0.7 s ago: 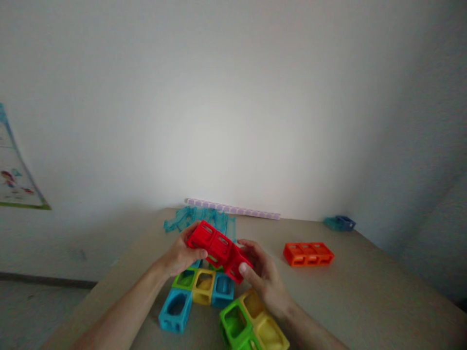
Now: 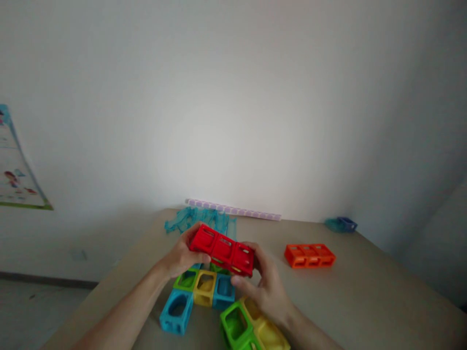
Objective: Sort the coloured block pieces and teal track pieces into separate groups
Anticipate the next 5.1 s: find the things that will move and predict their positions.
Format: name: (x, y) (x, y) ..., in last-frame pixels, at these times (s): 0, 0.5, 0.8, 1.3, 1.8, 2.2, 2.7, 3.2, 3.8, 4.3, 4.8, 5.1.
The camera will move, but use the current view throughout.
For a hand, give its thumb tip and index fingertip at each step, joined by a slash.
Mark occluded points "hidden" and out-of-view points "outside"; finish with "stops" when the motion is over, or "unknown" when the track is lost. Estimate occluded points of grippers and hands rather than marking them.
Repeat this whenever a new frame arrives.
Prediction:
red two-cube block: (213, 245) (215, 251) (216, 252) (213, 251) (213, 251) (221, 249) (278, 255) (337, 302) (333, 304) (334, 304) (331, 303) (343, 299)
red cube block: (243, 260) (247, 263) (248, 264) (243, 264) (244, 263) (247, 251) (306, 261) (373, 312) hidden hidden hidden (375, 305)
orange three-cube block: (310, 256) (310, 256) (310, 256) (310, 256) (310, 256) (310, 256) (310, 256) (310, 256) (323, 261) stops
left hand: (210, 261)/(209, 237) (214, 269)/(217, 244) (214, 270)/(218, 242) (213, 265)/(216, 239) (212, 265)/(216, 238) (214, 267)/(217, 239) (208, 259)/(221, 234) (206, 258)/(221, 235) (204, 259)/(220, 235) (204, 259)/(220, 235) (204, 259)/(220, 236) (196, 245)/(211, 229)
right hand: (236, 272)/(239, 250) (234, 274)/(236, 251) (235, 272)/(236, 250) (238, 270)/(235, 248) (238, 270)/(236, 248) (241, 259)/(238, 237) (299, 261)/(283, 238) (358, 313)/(335, 274) (324, 277)/(313, 257) (327, 283)/(317, 259) (323, 281)/(314, 254) (282, 255)/(270, 247)

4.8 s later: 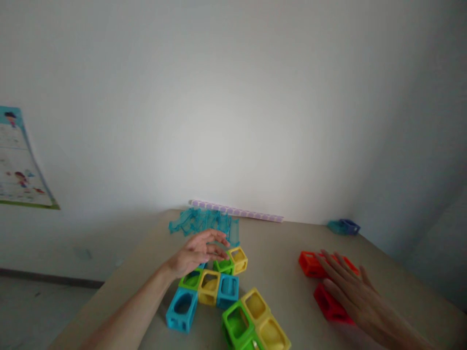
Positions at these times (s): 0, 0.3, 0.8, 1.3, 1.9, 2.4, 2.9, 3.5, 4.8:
red two-cube block: (334, 305) (342, 300) stops
green cube block: (224, 265) (224, 265) (224, 265) (224, 265) (218, 252) (216, 243) (214, 242) (209, 239) (207, 237)
green cube block: (238, 321) (238, 321) (238, 321) (238, 321) (238, 321) (238, 321) (238, 321) (238, 321) (234, 304)
green cube block: (250, 344) (250, 344) (250, 344) (250, 344) (250, 344) (250, 344) (250, 344) (250, 344) (240, 326)
yellow cube block: (238, 260) (238, 260) (236, 258) (237, 261) (231, 257) (229, 248) (228, 249) (224, 263) (233, 249)
yellow cube block: (209, 287) (209, 287) (209, 287) (209, 287) (209, 287) (209, 287) (209, 287) (209, 287) (212, 270)
yellow cube block: (273, 334) (273, 334) (273, 334) (273, 334) (273, 334) (273, 334) (273, 334) (273, 334) (262, 330)
left hand: (210, 260)/(224, 237) (201, 246)/(216, 230) (204, 233)/(206, 238) (212, 253)/(218, 251) (213, 254)/(221, 238) (214, 249)/(216, 230) (212, 246)/(213, 228) (210, 236)/(210, 230) (204, 231)/(206, 229)
right hand: (326, 283)/(316, 256) (285, 257)/(273, 249) (239, 260)/(225, 250) (235, 268)/(230, 255) (228, 264)/(231, 251) (225, 253)/(225, 240) (224, 247)/(227, 242) (211, 277)/(220, 259) (212, 274)/(214, 270)

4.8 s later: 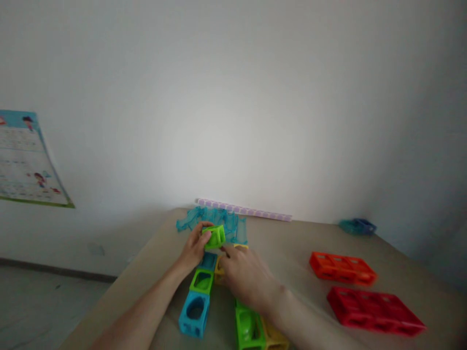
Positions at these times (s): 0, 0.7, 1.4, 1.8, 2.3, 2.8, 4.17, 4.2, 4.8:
green cube block: (215, 237) (216, 238) (174, 267) (168, 270) (174, 263) (205, 234) (204, 232) (203, 232) (207, 236)
green cube block: (202, 282) (207, 298) (205, 298) (204, 304) (222, 254) (223, 235) (222, 235) (222, 235) (227, 242)
green cube block: (244, 306) hidden hidden hidden (242, 293) stops
blue cube block: (195, 314) (190, 313) (185, 302) (180, 307) (187, 301) (186, 292) stops
left hand: (211, 230)/(213, 228) (211, 230)/(214, 229) (184, 243)/(193, 268) (179, 252)/(187, 275) (181, 240)/(195, 257) (208, 239)/(206, 222) (210, 238)/(210, 222) (210, 236)/(210, 221) (214, 246)/(215, 227)
right hand: (220, 274)/(222, 270) (210, 308)/(214, 288) (203, 313)/(211, 296) (200, 299)/(208, 296) (225, 234)/(220, 247) (225, 237)/(232, 238) (226, 235)/(224, 227) (226, 237)/(224, 227) (231, 224)/(224, 241)

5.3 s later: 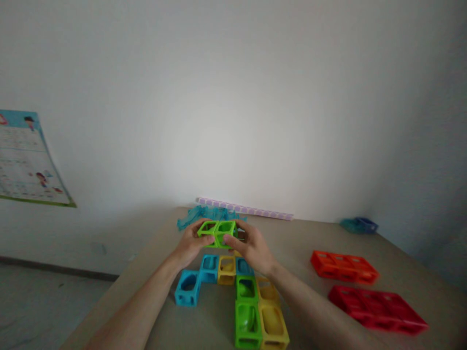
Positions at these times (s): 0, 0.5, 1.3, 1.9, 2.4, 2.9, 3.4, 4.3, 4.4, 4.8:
green cube block: (209, 232) (205, 232) (217, 253) (221, 259) (206, 233) (216, 238) (211, 233) (214, 237) (214, 237) (204, 226)
green cube block: (227, 233) (222, 236) (233, 270) (235, 275) (225, 234) (236, 235) (230, 224) (231, 251) (231, 251) (222, 226)
green cube block: (248, 324) (248, 324) (244, 328) (228, 330) (221, 280) (230, 267) (232, 251) (206, 260) (207, 260) (204, 248)
yellow cube block: (274, 324) (274, 324) hidden hidden (243, 310) (241, 295) (238, 276) (251, 263) (251, 265) (217, 289)
left hand: (214, 239)/(213, 225) (208, 231)/(213, 225) (225, 268)/(230, 248) (229, 273)/(234, 252) (214, 230)/(215, 221) (221, 248)/(221, 228) (218, 239)/(215, 230) (220, 250)/(213, 224) (218, 245)/(211, 219) (205, 223)/(209, 209)
right hand: (226, 235)/(224, 230) (234, 250)/(213, 245) (232, 344)/(236, 319) (226, 329)/(234, 330) (235, 252)/(231, 270) (246, 246)/(238, 253) (243, 253)/(239, 239) (241, 264)/(244, 240) (241, 268)/(244, 240) (203, 310)/(205, 274)

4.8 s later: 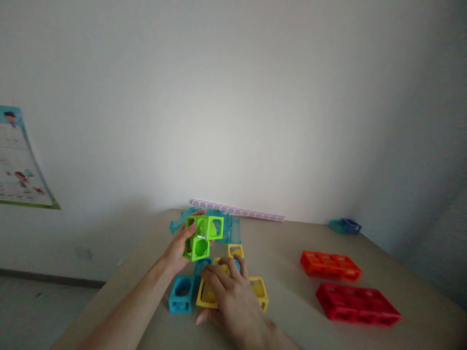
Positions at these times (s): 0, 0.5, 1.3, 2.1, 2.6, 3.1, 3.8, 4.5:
green cube block: (197, 227) (207, 243) (211, 272) (217, 238) (216, 238) (212, 242) stops
green cube block: (215, 227) (217, 261) (220, 303) (236, 234) (235, 235) (231, 242) stops
green cube block: (233, 295) (233, 292) (242, 281) (241, 259) (237, 259) (229, 266) stops
green cube block: (197, 248) (195, 268) (191, 290) (217, 260) (216, 261) (211, 266) stops
yellow cube block: (209, 290) (200, 317) stops
left hand: (198, 224)/(202, 211) (201, 248)/(216, 232) (204, 294)/(224, 269) (221, 256)/(221, 227) (220, 258)/(219, 227) (220, 257)/(219, 230) stops
right hand: (195, 311)/(197, 275) (232, 313)/(239, 302) (237, 282)/(252, 292) (241, 275)/(239, 272) (244, 273)/(246, 270) (235, 281)/(240, 273) (237, 280)/(236, 248) (239, 278)/(237, 250)

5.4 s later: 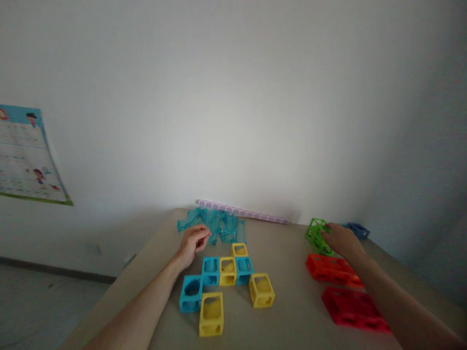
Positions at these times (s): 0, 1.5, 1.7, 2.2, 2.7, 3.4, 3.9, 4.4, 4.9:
yellow cube block: (239, 251) (239, 251) (239, 251) (239, 251) (245, 256) (252, 266) (254, 279) (258, 290) (256, 294)
yellow cube block: (228, 271) (228, 271) (228, 271) (228, 271) (228, 276) (223, 262) (225, 259) stops
yellow cube block: (261, 291) (261, 291) (261, 291) (261, 291) (261, 291) (272, 324) (258, 341) (229, 320) (220, 306)
yellow cube block: (212, 314) (212, 314) (212, 314) (212, 314) (212, 314) (207, 300) (215, 295) (217, 282) (218, 276)
blue cube block: (191, 294) (191, 294) (191, 294) (191, 294) (191, 294) (187, 284) (192, 283) stops
blue cube block: (244, 270) (244, 270) (244, 270) (244, 270) (245, 278) (251, 290) (245, 303) (242, 293) (238, 289)
blue cube block: (211, 271) (211, 271) (211, 271) (211, 271) (210, 275) (206, 266) (209, 263) (208, 261) (210, 253)
left hand: (211, 230)/(209, 237) (221, 264)/(229, 264) (222, 265)/(229, 266) (221, 265)/(228, 266) (221, 265)/(227, 265) (214, 255)/(220, 254) (215, 251)/(221, 250) (214, 250)/(220, 250) (222, 260)/(223, 252)
right hand: (323, 231)/(325, 231) (255, 260)/(245, 259) (252, 267)/(246, 262) (247, 279)/(245, 264) (248, 281)/(246, 264) (251, 290)/(251, 276) (256, 296)/(248, 285) (250, 299)/(260, 296) (250, 304)/(262, 303)

